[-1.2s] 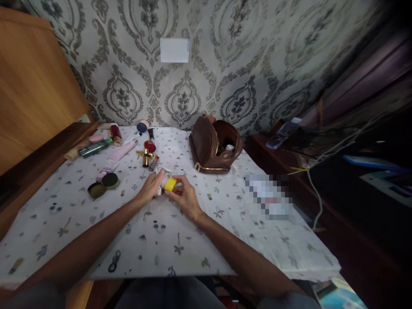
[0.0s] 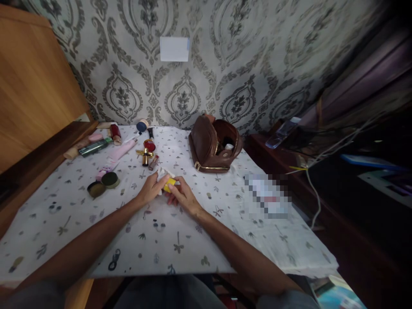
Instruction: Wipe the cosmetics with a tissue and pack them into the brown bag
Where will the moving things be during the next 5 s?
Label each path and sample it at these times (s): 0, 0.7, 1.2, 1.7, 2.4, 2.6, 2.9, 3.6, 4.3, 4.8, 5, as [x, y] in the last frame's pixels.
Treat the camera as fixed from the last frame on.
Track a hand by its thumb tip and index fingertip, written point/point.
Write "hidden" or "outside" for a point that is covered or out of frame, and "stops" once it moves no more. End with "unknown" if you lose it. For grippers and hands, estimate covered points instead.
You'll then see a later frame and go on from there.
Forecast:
white tissue: [165, 178] [158, 184] [160, 188] [166, 177] [167, 181] [167, 179] [170, 181] [168, 181] stops
left hand: [169, 174]/[167, 181] [168, 168]/[166, 184] [170, 170]/[165, 182] [167, 170]/[173, 171] [171, 181]/[171, 181] [172, 180]/[171, 181] [169, 179]/[173, 183] [167, 178]/[164, 184] [170, 196]/[172, 183] [168, 189]/[168, 180] [170, 189]/[169, 180]
right hand: [168, 184]/[171, 183] [164, 195]/[161, 184] [163, 192]/[169, 183] [167, 186]/[173, 180] [169, 194]/[169, 185] [168, 195]/[170, 181] [167, 194]/[173, 188] [165, 195]/[171, 187] [169, 188]/[172, 175] [168, 195]/[170, 173] [170, 192]/[172, 173]

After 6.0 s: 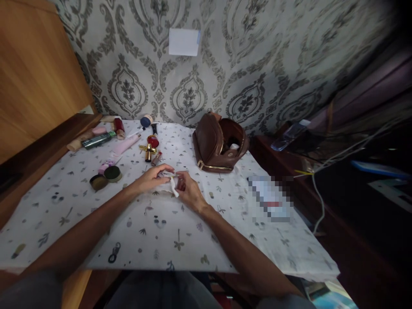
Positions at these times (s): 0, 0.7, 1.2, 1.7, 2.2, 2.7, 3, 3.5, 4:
small jar with yellow lid: hidden [174, 179] [177, 182] [179, 185] [226, 158] [243, 137] [234, 142] [226, 150] hidden
white tissue: [172, 182] [168, 187] [170, 186] [166, 188] [183, 182] [196, 182] [203, 182] [214, 182] [212, 184]
left hand: [170, 179]/[174, 172] [168, 186]/[176, 172] [170, 182]/[174, 175] [174, 178]/[175, 179] [180, 180]/[188, 176] [219, 172]/[230, 158] [215, 177]/[229, 162] [213, 179]/[227, 165] [212, 179]/[226, 166]
right hand: [174, 190]/[173, 174] [174, 183]/[172, 174] [172, 189]/[171, 175] [172, 193]/[175, 180] [220, 160]/[225, 156] [238, 138]/[242, 134] [229, 145]/[230, 138] [227, 154]/[227, 152] [230, 156]/[227, 160]

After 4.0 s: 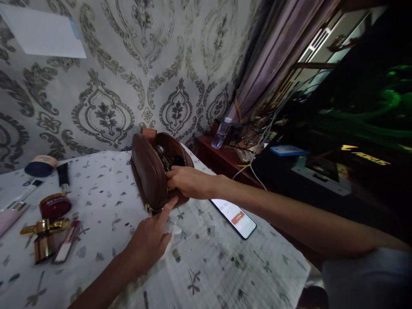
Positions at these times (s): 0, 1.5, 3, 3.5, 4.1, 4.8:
white tissue: [167, 241] [171, 233] [168, 233] [168, 234] [159, 226] hidden
left hand: [166, 231]/[177, 200] [164, 229]/[175, 195] [161, 229]/[173, 195] [161, 230]/[174, 194] [156, 222]/[168, 190] [145, 213]/[162, 192]
right hand: [176, 189]/[175, 194] [179, 188]/[178, 194] [170, 195]/[175, 192] [172, 196]/[174, 193] [187, 180]/[175, 185] [181, 194]/[173, 196]

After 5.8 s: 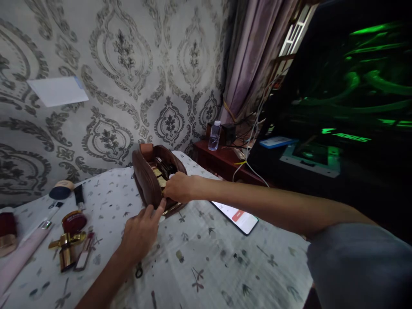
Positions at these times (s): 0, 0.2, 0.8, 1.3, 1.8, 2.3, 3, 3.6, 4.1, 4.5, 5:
white tissue: hidden hidden hidden hidden hidden hidden [125, 260] [120, 262] [116, 265] [115, 265] hidden
left hand: [150, 219]/[163, 202] [150, 220]/[163, 203] [150, 221]/[163, 201] [143, 198]/[160, 179] [141, 196]/[152, 177] [138, 203]/[146, 176] [118, 263]/[127, 259] [117, 261]/[115, 266] [114, 266]/[111, 269] [113, 267]/[111, 269] [41, 261]/[44, 265]
right hand: [170, 195]/[171, 198] [170, 195]/[172, 197] [173, 192]/[170, 196] [181, 219]/[166, 211] [177, 225]/[168, 222] [177, 224]/[163, 218] [127, 270]/[118, 270] [128, 275]/[113, 282] [121, 278]/[114, 286] [122, 277]/[115, 283] [93, 300]/[80, 308]

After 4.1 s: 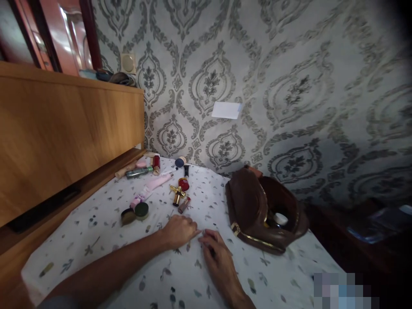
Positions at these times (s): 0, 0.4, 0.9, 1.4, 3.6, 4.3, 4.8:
red bottle with rose-gold cap: [156, 164] [156, 164] [156, 164] [156, 164] [173, 211] [178, 212] [178, 212]
left hand: [199, 232]/[192, 230] [200, 232]/[193, 231] [179, 192]/[174, 195] [149, 168]/[148, 169] [171, 220]/[166, 212] [183, 160]/[178, 159] [189, 160]/[184, 160]
right hand: [206, 244]/[197, 243] [205, 243]/[197, 242] [186, 236]/[178, 232] [187, 238]/[178, 235] [182, 242]/[175, 237] [185, 234]/[178, 230] [185, 234]/[179, 231]

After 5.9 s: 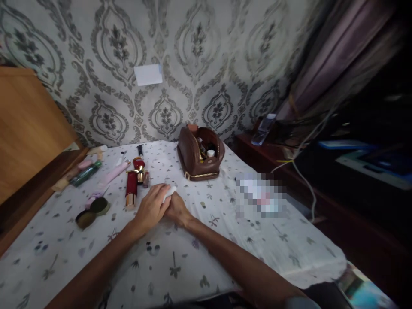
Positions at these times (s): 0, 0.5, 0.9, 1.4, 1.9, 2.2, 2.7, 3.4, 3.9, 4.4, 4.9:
white tissue: [170, 191] [153, 194] [155, 189] [163, 189] [166, 195] [161, 198] [157, 202] [153, 199] [150, 196] [155, 200] [156, 202]
beige jar with navy lid: [159, 196] [162, 200] [164, 196] [170, 191] [170, 201] [166, 201] [166, 203] [159, 209] [159, 204] [163, 205] [164, 201]
left hand: [168, 196]/[172, 187] [158, 191]/[159, 195] [157, 194]/[156, 182] [159, 200]/[159, 182] [163, 204]/[173, 192] [162, 199]/[165, 187] [162, 201]/[167, 193] [158, 193]/[158, 203] [154, 187]/[155, 199] [161, 198]/[163, 197] [162, 202]/[166, 193]
right hand: [158, 205]/[156, 197] [159, 210]/[159, 191] [159, 208]/[163, 191] [160, 203]/[166, 187] [162, 204]/[161, 191] [162, 208]/[159, 196] [161, 214]/[161, 194] [166, 213]/[159, 200] [159, 214]/[161, 198] stops

